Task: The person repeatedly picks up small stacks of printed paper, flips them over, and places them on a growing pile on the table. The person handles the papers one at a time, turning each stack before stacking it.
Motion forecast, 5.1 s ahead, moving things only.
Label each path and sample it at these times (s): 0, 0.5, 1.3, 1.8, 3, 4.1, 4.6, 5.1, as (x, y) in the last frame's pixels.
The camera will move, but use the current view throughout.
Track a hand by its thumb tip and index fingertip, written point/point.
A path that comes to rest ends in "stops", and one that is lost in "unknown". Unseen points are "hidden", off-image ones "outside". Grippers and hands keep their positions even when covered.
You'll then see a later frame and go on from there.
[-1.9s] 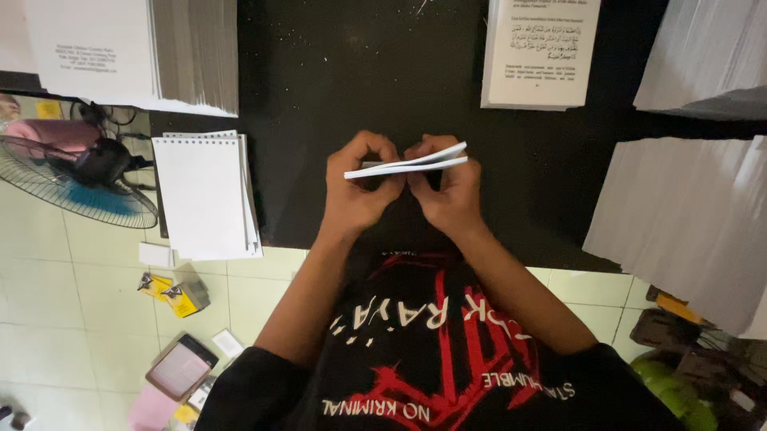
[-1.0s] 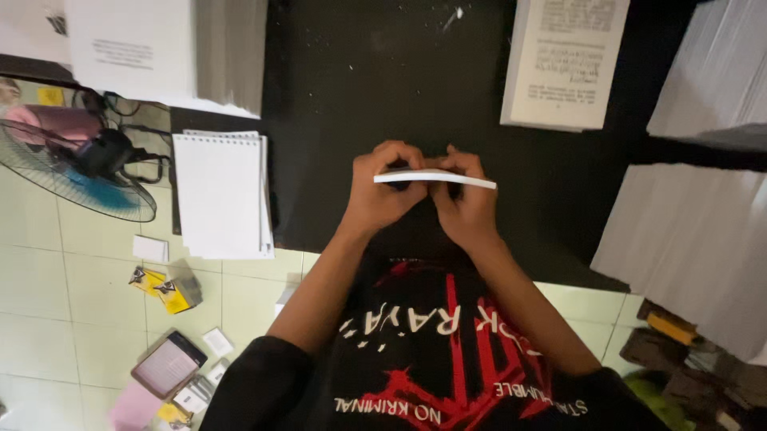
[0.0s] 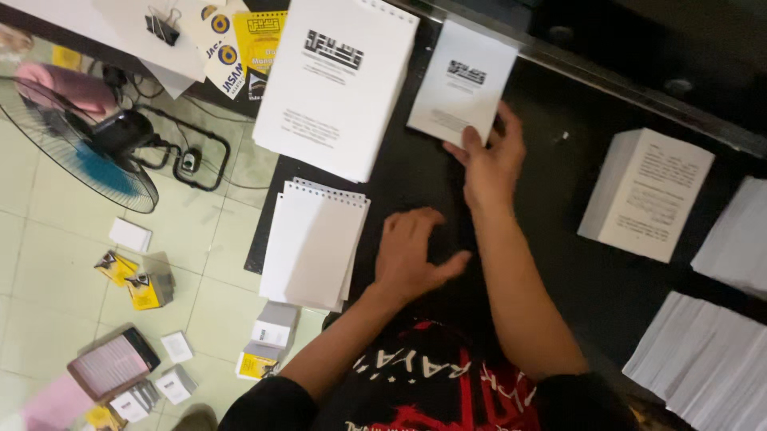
paper bundle with black logo cover: (463, 84) (446, 58) (458, 89) (520, 283) (416, 422) stops
paper bundle with Arabic and Latin text: (656, 195) (656, 195) (656, 195) (656, 195) (656, 195) (539, 184) (537, 206) (524, 194)
left hand: (466, 262)/(445, 226) (467, 248)/(440, 216) (462, 255)/(436, 225) (452, 301)/(474, 246) (462, 319)/(443, 281) (531, 223)/(534, 210) (532, 243)/(531, 219) (523, 241)/(530, 218)
right hand: (471, 136)/(503, 112) (470, 112)/(500, 90) (472, 126)/(501, 99) (515, 298)/(553, 259) (632, 313)/(661, 303) (590, 276)/(617, 255) (569, 297)/(605, 282) (568, 294)/(621, 283)

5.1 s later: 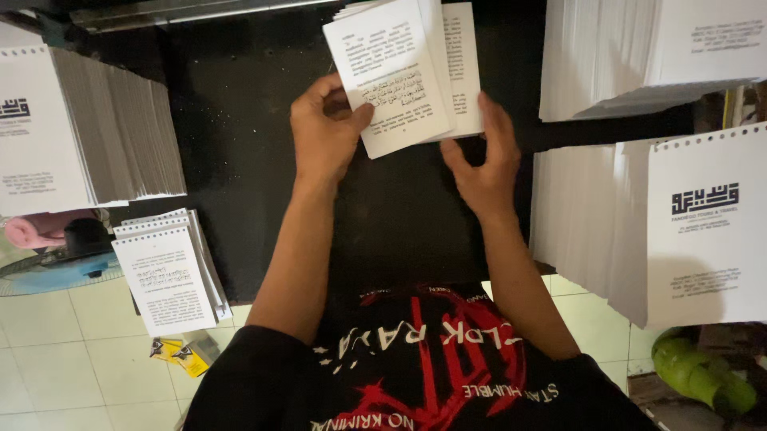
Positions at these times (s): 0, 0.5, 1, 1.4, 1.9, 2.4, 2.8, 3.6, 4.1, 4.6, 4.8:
paper bundle with Arabic and Latin text: (389, 78) (371, 80) (339, 70) (279, 172) (323, 228) (332, 227) (246, 181) (201, 51) (204, 59) (198, 59) (192, 54)
left hand: (370, 114)/(361, 87) (354, 119)/(348, 88) (331, 121)/(316, 89) (276, 211)/(262, 182) (314, 244)/(290, 219) (319, 241)/(304, 236) (245, 206)/(241, 196) (251, 226)/(229, 208) (248, 222)/(234, 204) (252, 226)/(237, 211) (257, 230)/(235, 215)
right hand: (450, 146)/(484, 104) (495, 135)/(498, 110) (448, 147)/(453, 117) (382, 219)/(412, 154) (334, 236)/(342, 202) (334, 229)/(334, 221) (290, 230)/(296, 182) (221, 96)/(238, 60) (214, 98)/(225, 61) (220, 100)/(229, 67) (220, 100)/(233, 62)

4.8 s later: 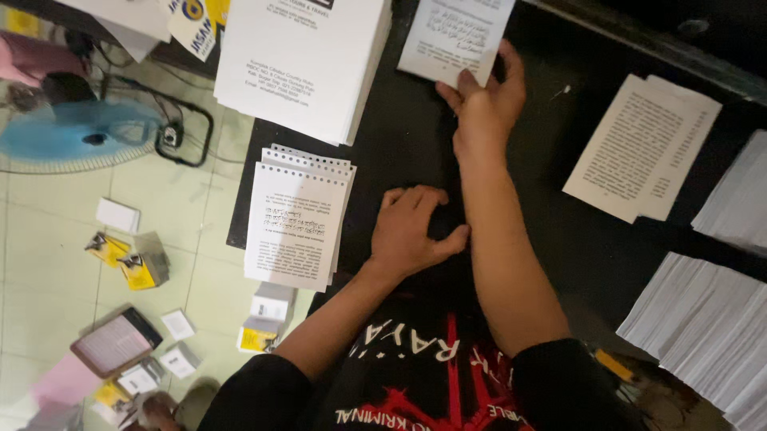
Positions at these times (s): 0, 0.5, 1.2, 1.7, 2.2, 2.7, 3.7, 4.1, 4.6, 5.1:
paper bundle with Arabic and Latin text: (459, 18) (517, 170) (309, 222) (296, 222) stops
paper bundle with dense printed text: (627, 147) (627, 147) (627, 147) (627, 147) (634, 155) (631, 148) (545, 235) (542, 242) (487, 158) (458, 27)
left hand: (464, 235)/(446, 209) (460, 263)/(477, 217) (365, 287)/(300, 264) (465, 258)/(426, 228) (675, 162)/(636, 132) (646, 166)/(637, 144) (565, 263)/(572, 247) (553, 255)/(544, 255) (481, 191)/(470, 176) (463, 235)/(438, 195)
right hand: (468, 82)/(502, 52) (539, 252)/(580, 207) (671, 238)/(676, 230) (712, 256)/(737, 236) (701, 233)/(731, 214) (684, 232)/(726, 204) (554, 257)/(577, 241) (551, 254)/(561, 256) (520, 227)/(549, 187) (466, 89)/(496, 63)

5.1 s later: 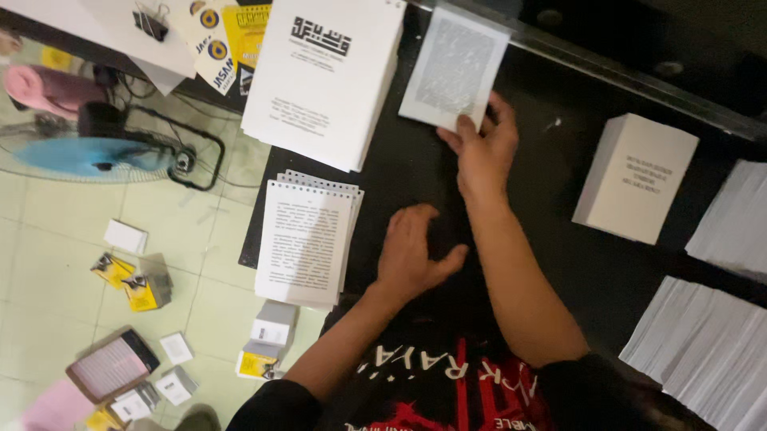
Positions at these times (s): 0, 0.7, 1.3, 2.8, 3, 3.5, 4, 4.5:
paper bundle with dense printed text: (455, 69) (453, 66) (453, 65) (298, 243) (309, 248) stops
paper bundle with DO'A DAN DZIKIR title page: (641, 180) (641, 180) (641, 180) (641, 180) (641, 180) (634, 182) (603, 167) (507, 255)
left hand: (463, 258)/(439, 220) (447, 239)/(435, 211) (447, 246)/(434, 217) (351, 283)/(287, 268) (387, 276)/(330, 267) (639, 203)/(609, 173) (602, 203)/(607, 181) (537, 276)/(543, 248)
right hand: (464, 124)/(490, 101) (458, 109)/(485, 87) (461, 111)/(484, 92) (671, 257)/(682, 241) (663, 265)/(698, 256) (670, 260)/(695, 246) (666, 261)/(697, 240) (549, 283)/(573, 247)

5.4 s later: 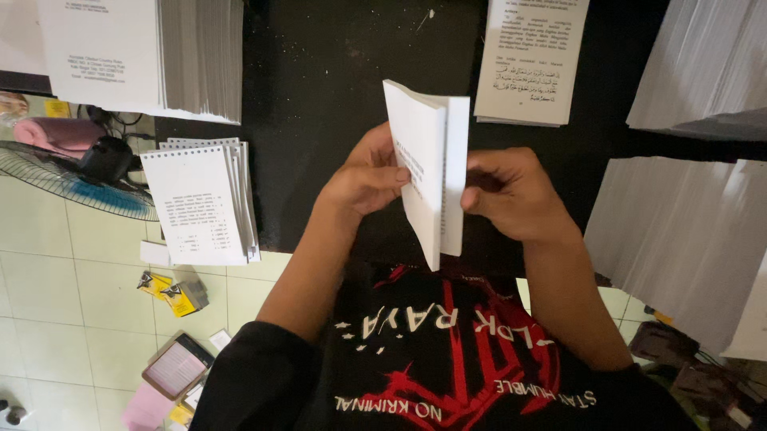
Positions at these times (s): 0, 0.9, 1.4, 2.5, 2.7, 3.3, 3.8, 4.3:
paper bundle with DO'A DAN DZIKIR title page: (416, 168) (373, 154) (404, 148) (310, 24) outside outside outside (304, 23)
paper bundle with printed paragraphs: (454, 177) (538, 60) stops
left hand: (411, 184)/(429, 140) (370, 169)/(375, 144) (406, 162)/(398, 155) (314, 165)/(291, 148) (328, 174)/(298, 145) (310, 163)/(293, 136) (319, 165)/(299, 142) (323, 177)/(301, 149)
right hand: (462, 198)/(442, 182) (599, 67)/(588, 55) (429, 166)/(431, 137) (339, 74)/(362, 33) (311, 46)/(335, 11) (303, 18)/outside (311, 20)/outside (333, 78)/(356, 33)

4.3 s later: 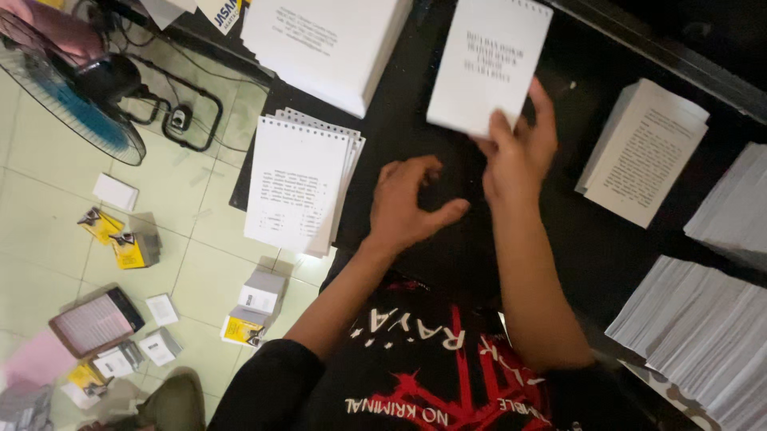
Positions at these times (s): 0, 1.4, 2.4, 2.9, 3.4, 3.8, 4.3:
paper bundle with DO'A DAN DZIKIR title page: (489, 66) (305, 178) (299, 193) stops
paper bundle with printed paragraphs: (646, 154) (646, 154) (636, 153) (629, 149) (561, 114) (519, 207) (523, 214)
left hand: (466, 214)/(441, 177) (365, 222)/(304, 191) (636, 161)/(628, 137) (641, 162)/(632, 136) (573, 157)/(585, 125) (549, 231)/(555, 209) (545, 232)/(538, 223)
right hand: (495, 123)/(532, 93) outside (669, 218)/(707, 202) (654, 216)/(696, 194) (667, 236)/(742, 223) (549, 240)/(587, 204) (537, 230)/(547, 228)

